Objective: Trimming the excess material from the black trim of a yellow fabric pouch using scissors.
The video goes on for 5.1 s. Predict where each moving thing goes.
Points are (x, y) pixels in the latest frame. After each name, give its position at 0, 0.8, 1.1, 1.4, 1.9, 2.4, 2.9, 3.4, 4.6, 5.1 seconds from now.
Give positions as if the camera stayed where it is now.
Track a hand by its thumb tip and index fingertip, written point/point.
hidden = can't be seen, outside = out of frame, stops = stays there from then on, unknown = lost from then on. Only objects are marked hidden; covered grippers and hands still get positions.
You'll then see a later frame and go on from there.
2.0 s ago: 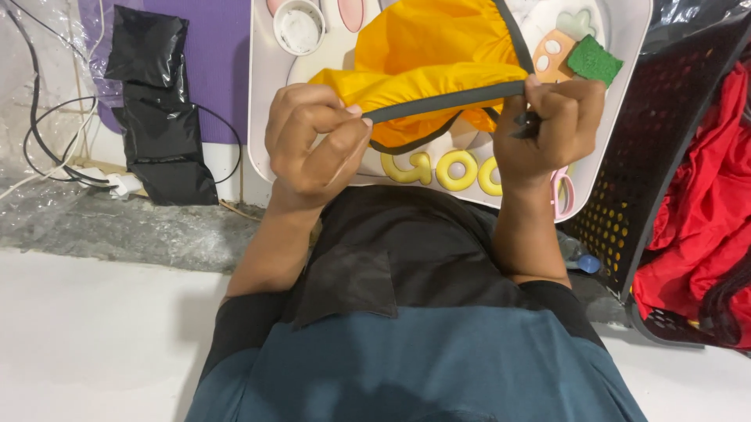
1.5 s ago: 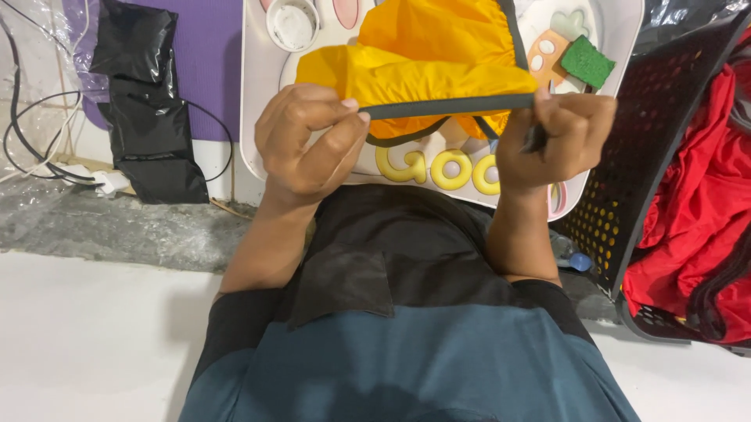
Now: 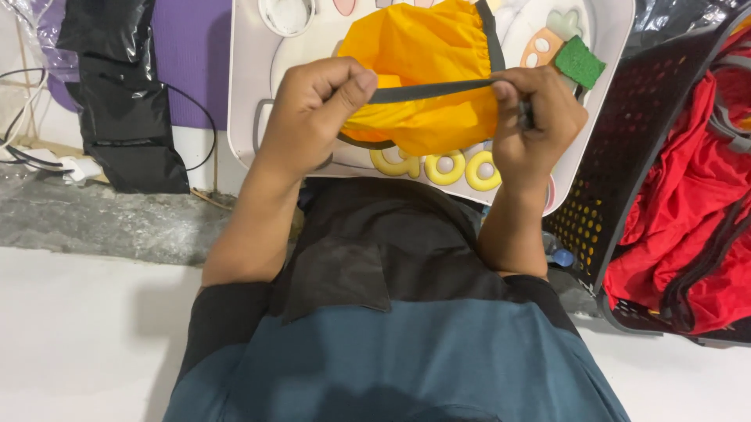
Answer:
yellow fabric pouch with dark trim: (422, 70) (417, 81) (410, 73) (414, 69) (412, 72) (409, 76) (418, 79) (420, 77) (416, 67) (407, 61)
black thread snips: (526, 114) (500, 121) (481, 127) (458, 150) (481, 154) (477, 157) (516, 116) (499, 110) (448, 99) (472, 124)
left hand: (370, 80)/(374, 104) (397, 115)/(382, 106) (400, 110)/(401, 97) (421, 124)/(427, 112) (371, 89)/(368, 102) (371, 95)/(378, 98) (393, 91)/(397, 95) (412, 103)/(406, 87) (397, 98)/(394, 78) (412, 124)/(420, 106)
right hand: (493, 78)/(497, 80) (467, 110)/(462, 111) (452, 107)/(458, 89) (433, 117)/(444, 111) (487, 97)/(495, 111) (470, 101)/(478, 114) (482, 99)/(478, 99) (465, 91)/(471, 81) (442, 107)/(450, 90) (436, 122)/(464, 81)

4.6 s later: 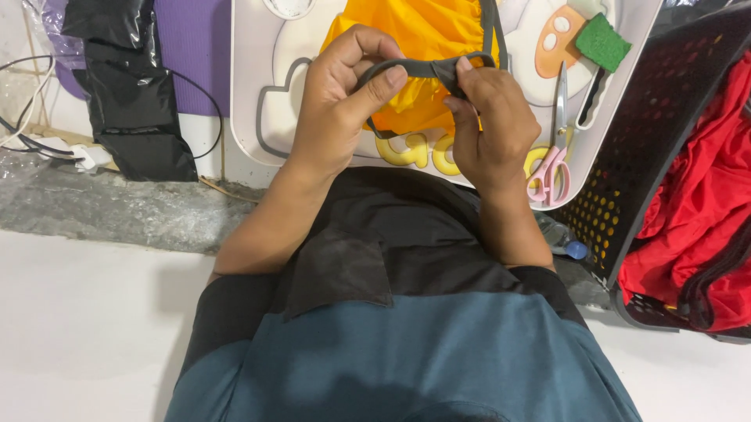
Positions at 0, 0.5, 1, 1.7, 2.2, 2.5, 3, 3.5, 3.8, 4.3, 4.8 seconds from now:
yellow fabric pouch with dark trim: (422, 47) (413, 41) (414, 40) (409, 46) (409, 44) (406, 40) (407, 38) (404, 38) (406, 38) (408, 40) (416, 47)
black thread snips: (455, 82) (481, 109) (507, 116) (496, 115) (473, 104) (457, 104) (465, 97) (468, 99) (454, 101) (484, 115) (499, 124)
left hand: (402, 81)/(399, 60) (418, 108)/(426, 89) (342, 73)/(342, 98) (436, 122)/(427, 89) (425, 99)/(413, 76) (421, 98)/(415, 79) (420, 95)/(414, 80) (419, 91)/(413, 76) (417, 98)/(417, 80) (415, 112)/(425, 85) (409, 90)/(411, 81)
right hand: (449, 91)/(458, 72) (442, 107)/(473, 62) (500, 71)/(513, 84) (475, 82)/(491, 85) (455, 109)/(479, 79) (436, 107)/(457, 84) (444, 104)/(464, 77) (446, 106)/(471, 82) (432, 108)/(454, 88) (450, 114)/(484, 86) (468, 98)/(464, 95)

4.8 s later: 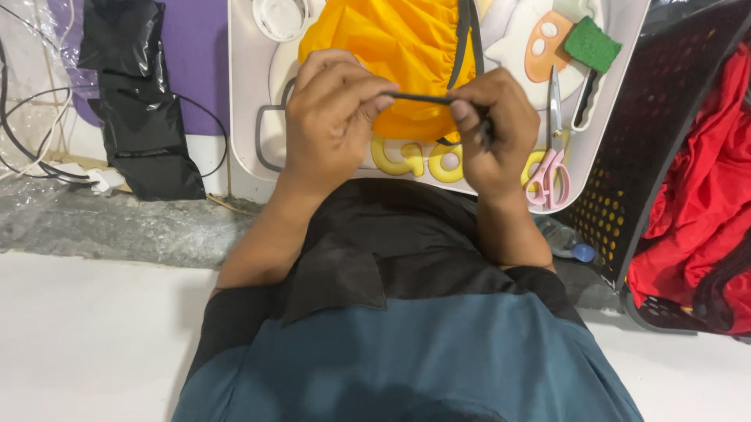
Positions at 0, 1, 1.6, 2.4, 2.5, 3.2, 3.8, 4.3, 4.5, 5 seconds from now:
yellow fabric pouch with dark trim: (399, 56) (387, 52) (372, 44) (394, 113) (389, 118) (316, 49) outside outside outside outside
black thread snips: (486, 127) (458, 126) (498, 114) (564, 112) (561, 109) (452, 26) outside outside outside outside
left hand: (394, 98)/(395, 90) (382, 98)/(401, 77) (348, 72)/(346, 70) (332, 36)/(337, 60) (325, 41)/(329, 63) outside outside outside outside outside
right hand: (453, 102)/(450, 100) (446, 82)/(455, 74) (486, 57)/(513, 48) (519, 87)/(513, 79) (516, 84)/(511, 77) outside outside outside outside outside

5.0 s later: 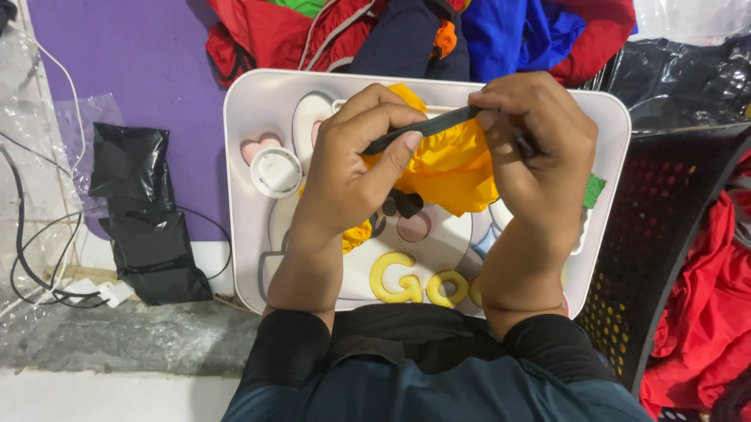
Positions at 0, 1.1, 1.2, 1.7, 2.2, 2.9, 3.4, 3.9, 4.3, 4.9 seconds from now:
yellow fabric pouch with dark trim: (432, 162) (437, 147) (433, 146) (431, 80) (422, 127) (398, 135) (399, 142) (393, 145) (393, 146) (384, 128)
black thread snips: (523, 141) (516, 146) (501, 152) (577, 143) (612, 126) (554, 135) (525, 112) (465, 127) (457, 124) (501, 151)
left hand: (416, 142)/(426, 132) (419, 133)/(433, 114) (428, 132)/(443, 117) (383, 111)/(384, 103) (397, 145)/(402, 139) (449, 145)/(453, 113) (432, 137)/(435, 126) (407, 132)/(418, 116) (413, 131)/(418, 120) (448, 149)/(458, 131)
right hand: (486, 118)/(476, 105) (464, 123)/(474, 98) (454, 134)/(462, 106) (516, 86)/(543, 101) (560, 118)/(562, 109) (505, 130)/(487, 119) (491, 120)/(511, 80) (465, 147)/(471, 107) (461, 142)/(465, 115) (462, 146)/(476, 123)

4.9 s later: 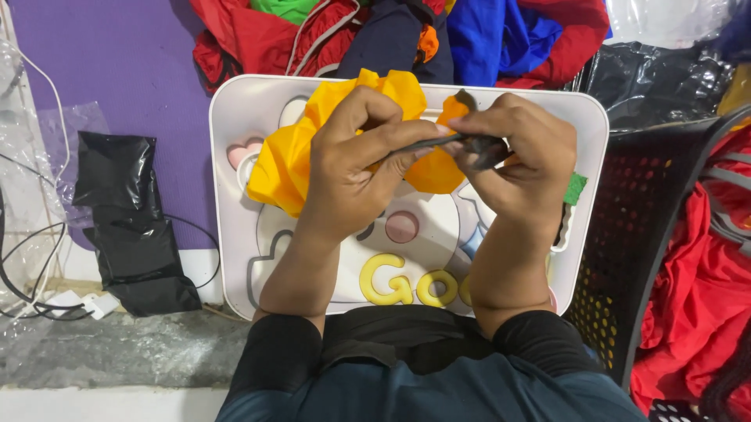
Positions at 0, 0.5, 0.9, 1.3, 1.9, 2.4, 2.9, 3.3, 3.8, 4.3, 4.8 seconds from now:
yellow fabric pouch with dark trim: (370, 129) (414, 87) (414, 81) (407, 80) (375, 106) (397, 122) (398, 128) (400, 129) (384, 124) (382, 115) (404, 102)
black thread snips: (483, 150) (545, 154) (559, 151) (580, 121) (482, 140) (543, 95) (523, 97) (519, 89) (446, 122) (515, 162) (506, 176)
left hand: (433, 148)/(442, 130) (360, 120)/(362, 126) (362, 118)/(357, 134) (391, 121)/(389, 106) (403, 140)/(411, 134) (404, 143)/(406, 137) (423, 158)/(431, 133) (408, 139)/(414, 118) (411, 141)/(416, 114) (407, 159)/(431, 139) (397, 128)/(393, 126)
right hand: (447, 146)/(459, 124) (521, 90)/(537, 116) (535, 87)/(553, 118) (540, 81)/(562, 94) (432, 133)/(437, 92) (505, 99)/(510, 94) (483, 99)/(490, 95) (502, 108)/(507, 39) (443, 140)/(450, 111) (460, 153)/(496, 115) (480, 110)/(502, 124)

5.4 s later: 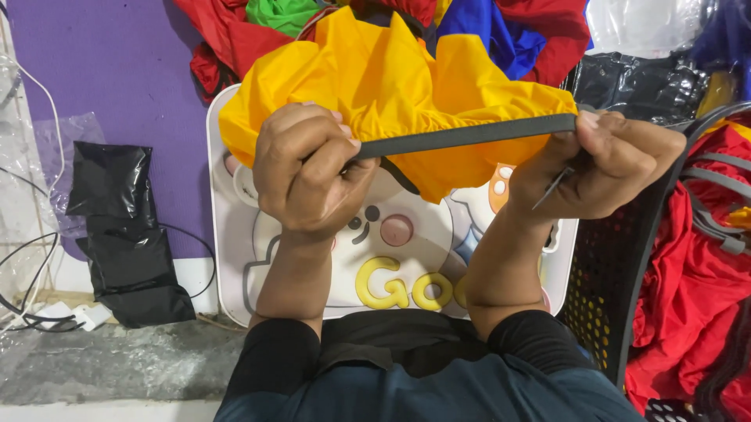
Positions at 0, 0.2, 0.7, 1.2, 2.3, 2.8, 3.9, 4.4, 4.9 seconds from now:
yellow fabric pouch with dark trim: (399, 100) (398, 101) (415, 128) (429, 141) (415, 86) (405, 88) (399, 83) (402, 79) (392, 72)
black thread snips: (559, 182) (558, 180) (567, 139) (595, 126) (470, 112) (450, 121) (442, 116) (431, 119) (435, 121)
left hand: (356, 120)/(354, 144) (379, 124)/(364, 143) (404, 139)/(398, 130) (399, 161)/(394, 132) (375, 117)/(378, 106) (374, 116)/(376, 100) (378, 124)/(374, 106) (379, 117)/(383, 102) (398, 127)/(397, 112)
right hand: (579, 121)/(579, 124) (574, 129)/(586, 116) (534, 97)/(529, 97) (553, 102)/(554, 100) (451, 128)/(476, 86) (439, 140)/(460, 107) (437, 130)/(457, 106) (425, 130)/(435, 104) (424, 132)/(437, 99)

